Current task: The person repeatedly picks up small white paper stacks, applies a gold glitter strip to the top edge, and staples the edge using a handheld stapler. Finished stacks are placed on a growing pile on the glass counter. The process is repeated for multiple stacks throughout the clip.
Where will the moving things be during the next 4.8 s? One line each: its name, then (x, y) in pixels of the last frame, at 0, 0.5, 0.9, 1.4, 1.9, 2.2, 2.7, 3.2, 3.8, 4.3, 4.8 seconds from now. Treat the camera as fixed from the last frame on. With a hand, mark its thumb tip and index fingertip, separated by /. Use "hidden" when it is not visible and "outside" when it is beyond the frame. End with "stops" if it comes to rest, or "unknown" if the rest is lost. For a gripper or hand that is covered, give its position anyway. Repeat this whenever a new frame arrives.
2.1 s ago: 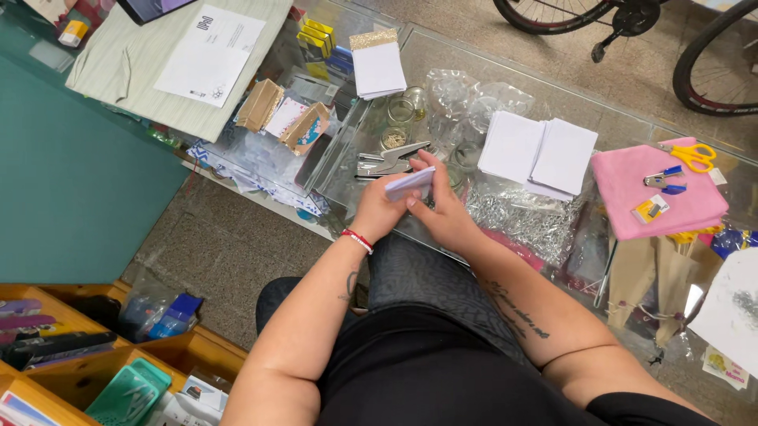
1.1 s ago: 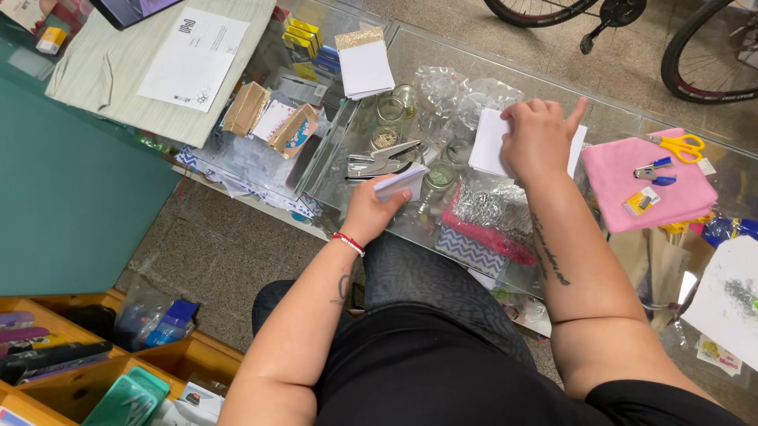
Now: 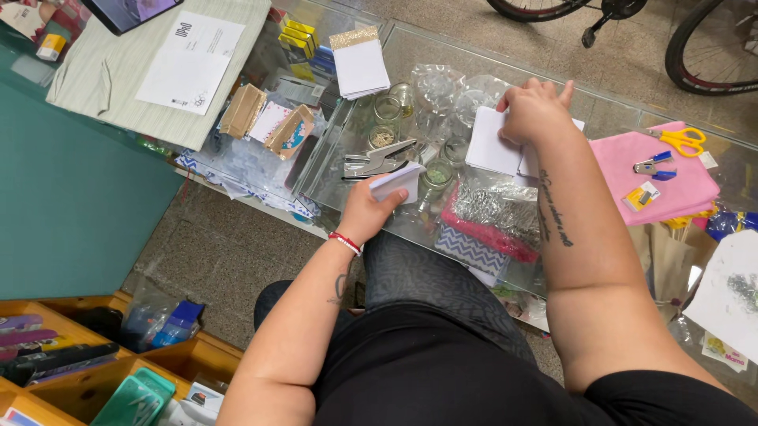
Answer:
small white paper stack: (397, 183) (396, 184) (397, 184) (399, 185) (384, 175) (371, 169) (369, 177) (367, 169) (360, 171) (355, 170) (353, 174)
left hand: (405, 195)/(402, 182) (405, 194)/(402, 183) (405, 194)/(401, 184) (406, 197)/(391, 177) (393, 185)/(388, 172) (378, 177)/(373, 164) (372, 183)/(373, 172) (374, 178)/(370, 168) (333, 186)/(345, 164) (247, 128)/(231, 112) (240, 125)/(232, 113)
right hand: (507, 132)/(503, 116) (506, 132)/(507, 118) (507, 130)/(507, 120) (414, 167)/(407, 162) (394, 174)/(392, 147) (379, 158)/(369, 159) (380, 167)/(374, 171) (379, 164)/(367, 160) (376, 165)/(370, 161) (372, 164)/(366, 161) (372, 167)/(364, 166)

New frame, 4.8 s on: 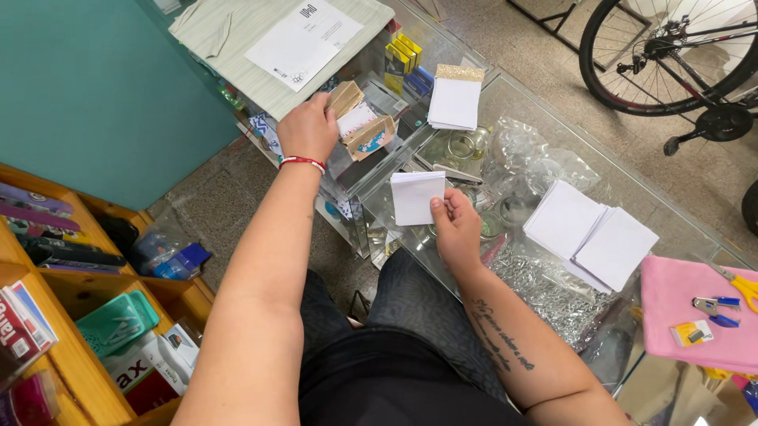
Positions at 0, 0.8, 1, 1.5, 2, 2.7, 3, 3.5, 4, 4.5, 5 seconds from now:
small white paper stack: (417, 198) (417, 199) (417, 203) (419, 209) (420, 214) (424, 214) (425, 215) (424, 215) (428, 205) (423, 185) (425, 183)
gold glitter strip: (335, 97) (408, 150) (416, 171) (412, 182) (415, 184) (414, 185) (419, 183) (418, 183) (420, 182) (430, 206) (415, 208)
left hand: (331, 114)/(328, 101) (385, 143)/(393, 133) (394, 166)/(403, 158) (392, 184)/(408, 169) (408, 196)/(413, 183) (410, 197)/(404, 199) (412, 195)/(398, 203) (412, 196)/(395, 204) (415, 194)/(410, 189) (423, 205)/(429, 200) (393, 181)/(401, 172)
right hand: (437, 198)/(430, 194) (435, 199)/(429, 196) (436, 198)/(429, 194) (435, 199)/(429, 193) (431, 202)/(425, 196) (437, 203)/(429, 197) (438, 202)/(429, 196) (436, 202)/(429, 197) (439, 199)/(432, 192) (443, 201)/(418, 220) (436, 205)/(426, 226)

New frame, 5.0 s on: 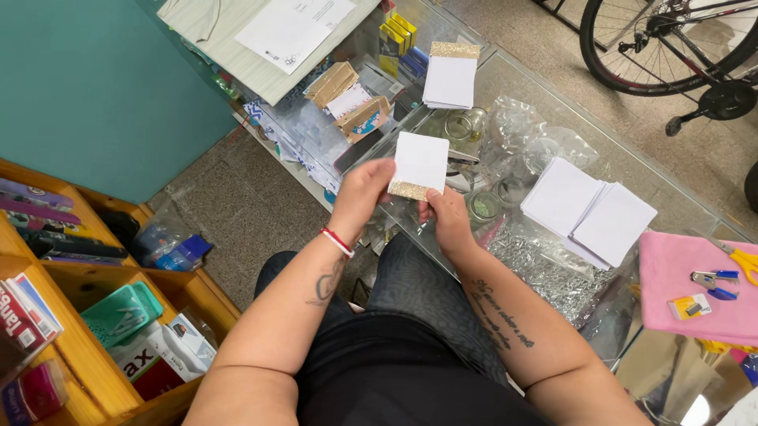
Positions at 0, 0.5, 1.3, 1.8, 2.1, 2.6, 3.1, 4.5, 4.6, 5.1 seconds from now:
small white paper stack: (419, 164) (388, 144) (363, 102) (393, 104) (400, 105) (398, 105) (365, 95) (417, 153) (445, 112) (445, 77)
gold glitter strip: (410, 191) (398, 180) (390, 137) (416, 138) (424, 140) (425, 140) (394, 131) (415, 147) (448, 82) (448, 48)
black and silver handheld stapler: (457, 159) (433, 167) (403, 169) (414, 162) (423, 166) (424, 165) (413, 165) (419, 174) stops
left hand: (387, 162)/(395, 154) (389, 174)/(387, 173) (373, 137)/(371, 138) (401, 141)/(396, 142) (406, 142)/(403, 142) (408, 144)/(404, 144) (379, 131)/(377, 128) (404, 159)/(401, 123) (408, 164)/(390, 129) (437, 210)/(429, 218)
right hand: (431, 187)/(421, 208) (434, 177)/(429, 167) (413, 180)/(413, 160) (421, 172)/(406, 180) (423, 174)/(416, 185) (423, 173)/(419, 188) (408, 179)/(424, 158) (437, 149)/(437, 145) (455, 124)/(457, 121) (463, 78)/(462, 77)

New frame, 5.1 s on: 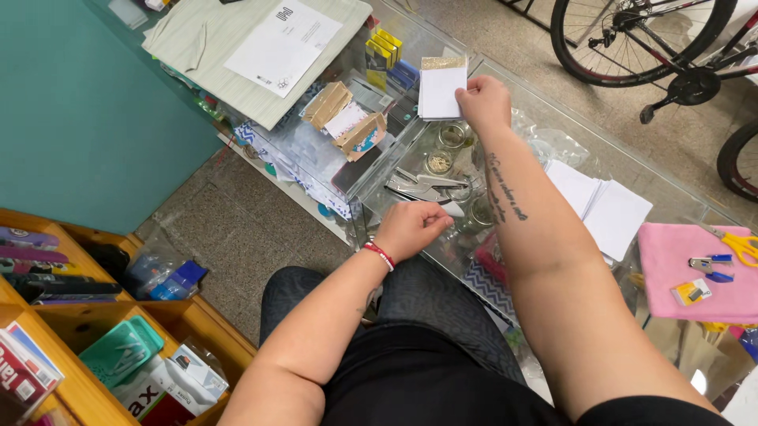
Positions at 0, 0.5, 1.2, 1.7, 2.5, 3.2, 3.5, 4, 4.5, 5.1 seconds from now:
small white paper stack: hidden hidden (552, 194) (530, 209) (462, 215) (463, 217) (467, 227) (433, 202) (447, 191) (439, 195)
left hand: (447, 221)/(439, 229) (446, 218)/(451, 214) (447, 223)/(457, 218) (453, 232)/(462, 218) (465, 227)/(468, 216) (466, 228)/(466, 218) (471, 237)/(463, 229) (435, 213)/(426, 201) (430, 201)/(431, 182) (425, 200)/(431, 187)
right hand: (459, 91)/(458, 90) (466, 107)/(474, 103) (559, 192)/(567, 167) (544, 200)/(546, 192) (535, 200)/(523, 183) (567, 194)/(572, 182) (513, 207)/(508, 200) (454, 203)/(461, 170) (461, 192)/(459, 186) (452, 199)/(448, 188)

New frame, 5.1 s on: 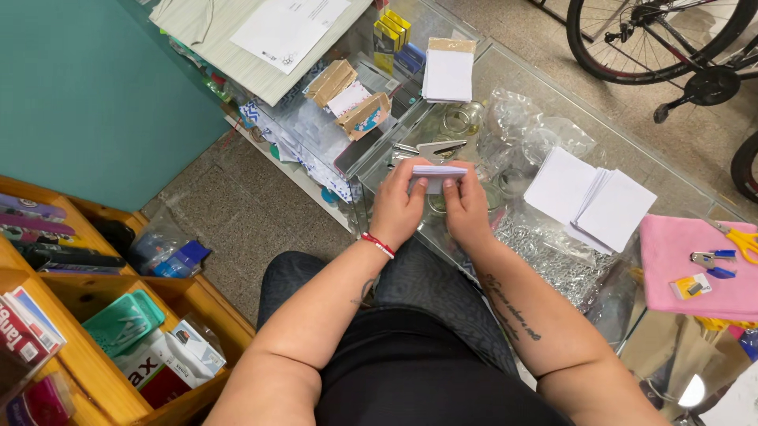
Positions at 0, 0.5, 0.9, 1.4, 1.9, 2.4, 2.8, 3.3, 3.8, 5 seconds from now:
small white paper stack: (438, 175) (431, 172) (431, 171) (429, 173) (430, 173) (423, 181) (425, 185) (424, 189) (424, 191) (433, 179)
gold glitter strip: hidden hidden hidden (370, 105) (363, 95) (412, 149) (419, 153) (418, 160) (421, 159) (415, 148)
left hand: (424, 179)/(430, 166) (412, 179)/(416, 167) (362, 128)/(354, 99) (356, 122)/(359, 104) (352, 109)/(356, 96) (399, 145)/(404, 135) (407, 156)/(414, 142) (414, 164)/(418, 151) (414, 166)/(417, 157) (419, 162)/(418, 159)
right hand: (452, 179)/(448, 168) (445, 180)/(443, 175) (445, 175)/(442, 161) (443, 179)/(438, 165) (443, 180)/(438, 162) (440, 183)/(433, 162) (438, 187)/(432, 162) (438, 189)/(429, 163) (438, 189)/(429, 166) (451, 176)/(450, 155)

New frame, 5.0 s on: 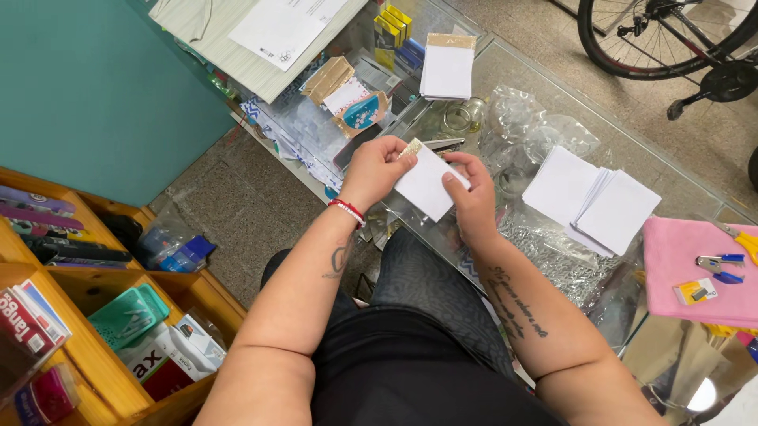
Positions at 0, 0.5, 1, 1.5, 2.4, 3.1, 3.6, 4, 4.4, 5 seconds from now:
black and silver handheld stapler: (441, 147) hidden hidden hidden (418, 159) (406, 162) (413, 163) (424, 164) stops
small white paper stack: (428, 181) (452, 163) (452, 162) (451, 163) (384, 112) (362, 103) (383, 106) (394, 106) (393, 106) (387, 103)
gold glitter strip: (410, 149) (415, 161) (416, 165) (416, 165) (406, 146) (393, 132) (411, 138) (425, 139) (424, 139) (418, 132)
left hand: (414, 164)/(414, 161) (421, 151)/(419, 149) (428, 156)/(424, 151) (426, 159)/(422, 155) (393, 152)/(385, 153) (376, 140)/(369, 143) (393, 146)/(387, 149) (406, 148)/(398, 151) (408, 149)/(402, 146) (405, 146)/(402, 144)
right hand: (445, 178)/(445, 157) (430, 180)/(426, 190) (436, 172)/(427, 195) (436, 172)/(427, 193) (430, 168)/(434, 146) (405, 178)/(416, 157) (412, 176)/(412, 173) (419, 174)/(426, 183) (419, 173)/(428, 184) (425, 175)/(425, 156)

